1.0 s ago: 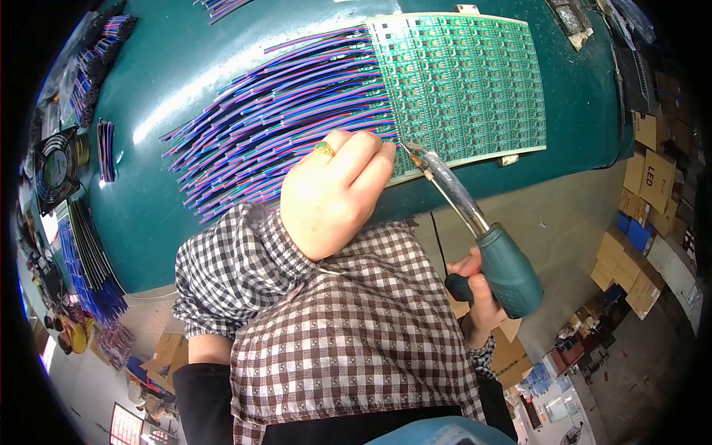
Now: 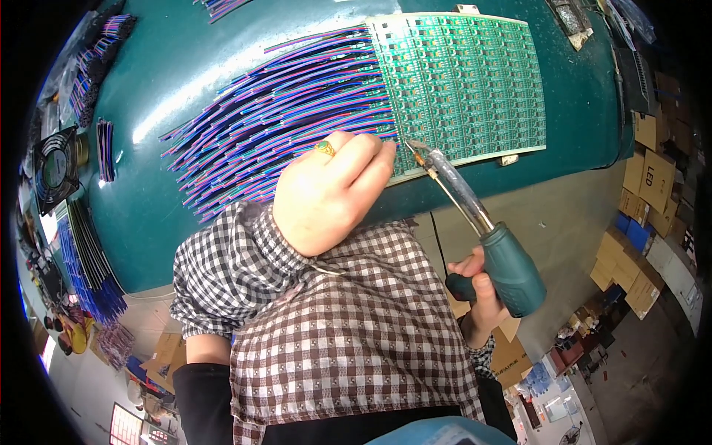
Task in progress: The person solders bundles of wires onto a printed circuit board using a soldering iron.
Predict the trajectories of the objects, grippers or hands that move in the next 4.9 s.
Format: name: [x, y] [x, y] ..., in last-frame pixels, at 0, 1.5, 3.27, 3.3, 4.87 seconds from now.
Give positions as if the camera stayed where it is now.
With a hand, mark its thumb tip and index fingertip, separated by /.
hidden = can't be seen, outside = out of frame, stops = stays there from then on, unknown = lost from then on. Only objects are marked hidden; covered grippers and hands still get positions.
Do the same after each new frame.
green soldering gun: [505, 257] [505, 258] [630, 218] [646, 222] [503, 257]
right hand: [475, 276]/[475, 244] [473, 275]/[477, 243] [611, 225]/[603, 198] [627, 216]/[622, 191] [474, 276]/[474, 238]

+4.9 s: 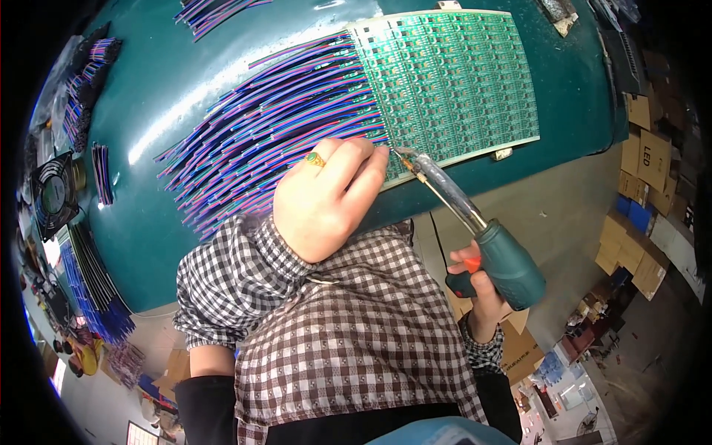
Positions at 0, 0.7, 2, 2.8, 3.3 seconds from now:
green soldering gun: [504, 253] [502, 253] [499, 261] [518, 254] [553, 231]
right hand: [476, 274]/[474, 236] [469, 275]/[470, 236] [463, 279]/[469, 246] [489, 278]/[487, 240] [539, 253]/[522, 217]

